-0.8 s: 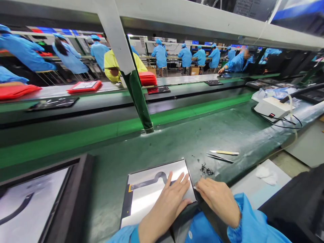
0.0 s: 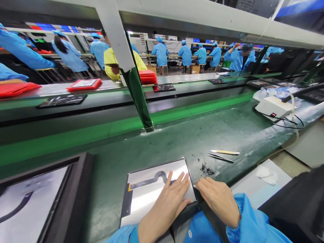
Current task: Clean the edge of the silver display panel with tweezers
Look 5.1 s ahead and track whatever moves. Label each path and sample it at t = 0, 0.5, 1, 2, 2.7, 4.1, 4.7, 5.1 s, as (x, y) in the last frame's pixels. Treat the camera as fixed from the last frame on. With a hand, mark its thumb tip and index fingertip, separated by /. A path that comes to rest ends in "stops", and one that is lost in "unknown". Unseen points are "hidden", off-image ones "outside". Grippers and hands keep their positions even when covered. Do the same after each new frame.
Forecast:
small white cloth-wrapped wiper: (197, 187) (198, 188) (202, 189) (197, 187) (197, 187) (197, 187) (196, 187) (203, 181)
left hand: (188, 198)/(194, 183) (189, 198)/(194, 182) (189, 197)/(194, 182) (188, 197)/(194, 182) (189, 197)/(193, 182) (189, 198)/(194, 183) (190, 198)/(194, 182) (194, 203)/(193, 183)
right hand: (199, 184)/(201, 195) (198, 184)/(202, 196) (201, 184)/(201, 190) (198, 187)/(202, 195) (197, 185)/(202, 195) (198, 186)/(201, 193) (197, 186)/(200, 194) (200, 181)/(202, 184)

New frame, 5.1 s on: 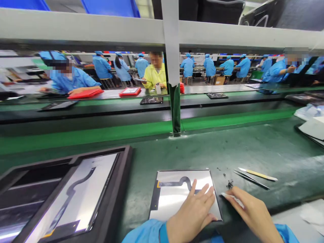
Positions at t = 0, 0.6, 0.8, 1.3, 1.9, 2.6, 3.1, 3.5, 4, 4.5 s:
small white cloth-wrapped wiper: (230, 198) (233, 205) (233, 211) (228, 211) (223, 207) (222, 205) stops
left hand: (218, 219)/(219, 198) outside (209, 232)/(218, 228) (216, 225)/(218, 202) (217, 223)/(219, 201) stops
right hand: (227, 196)/(228, 201) (232, 202)/(229, 206) (235, 208)/(229, 211) (232, 211)/(228, 215) (228, 209)/(225, 215) (227, 205)/(225, 217) (228, 203)/(226, 215) (226, 202)/(225, 214) stops

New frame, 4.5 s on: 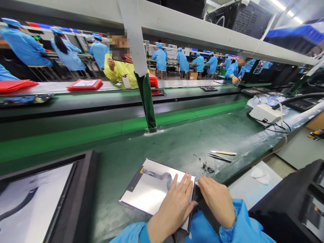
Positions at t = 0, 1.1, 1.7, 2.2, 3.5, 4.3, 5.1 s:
small white cloth-wrapped wiper: (198, 184) (198, 185) (201, 184) (198, 183) (197, 182) (197, 181) (225, 171)
right hand: (201, 181)/(201, 190) (199, 181)/(201, 191) (201, 181)/(202, 189) (203, 180)/(202, 191) (203, 180)/(201, 191) (201, 179)/(201, 188) (223, 169)/(221, 171)

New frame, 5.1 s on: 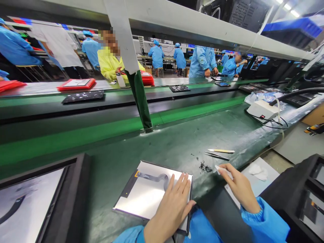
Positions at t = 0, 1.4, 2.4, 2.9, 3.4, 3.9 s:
silver display panel: (156, 194) (160, 190) (163, 192) (162, 192) (162, 192) (162, 195)
metal tweezers: (217, 156) (222, 182) (209, 212) (207, 215) stops
small white cloth-wrapped wiper: (223, 171) (215, 143) stops
left hand: (194, 198)/(193, 181) (180, 218)/(189, 201) (177, 220)/(188, 203) (177, 219)/(186, 202) (178, 219)/(187, 202) outside/(184, 203)
right hand: (221, 168)/(219, 170) (220, 180)/(218, 178) (206, 213)/(200, 210) (204, 216)/(201, 217) (204, 217)/(201, 216) (205, 215)/(199, 212)

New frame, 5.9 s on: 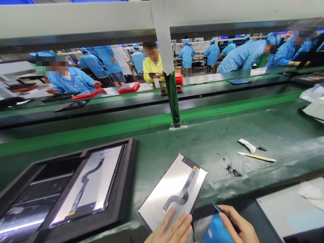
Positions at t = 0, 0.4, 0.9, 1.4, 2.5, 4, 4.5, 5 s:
left hand: (182, 234)/(189, 226) (167, 240)/(181, 230) (201, 212)/(198, 179) (195, 209)/(203, 193) stops
right hand: (220, 216)/(214, 211) (219, 220)/(215, 218) (217, 216)/(215, 217) (225, 214)/(224, 219) (225, 207)/(229, 220) (226, 208)/(226, 218) (226, 208)/(226, 219) (222, 206)/(228, 216)

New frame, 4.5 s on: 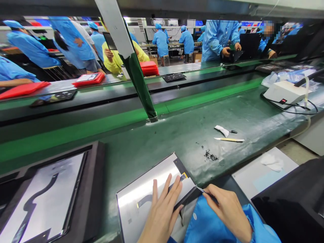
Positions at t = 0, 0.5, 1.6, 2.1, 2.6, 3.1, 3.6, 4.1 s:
metal tweezers: (208, 194) (205, 193) (202, 203) (210, 200) (223, 192) (235, 185) (245, 180) (260, 173)
right hand: (205, 192)/(206, 201) (201, 192)/(207, 199) (197, 199)/(201, 207) (209, 196)/(210, 206) (222, 187)/(221, 196) (233, 180)/(232, 189) (243, 175)/(240, 183) (255, 168)/(255, 175)

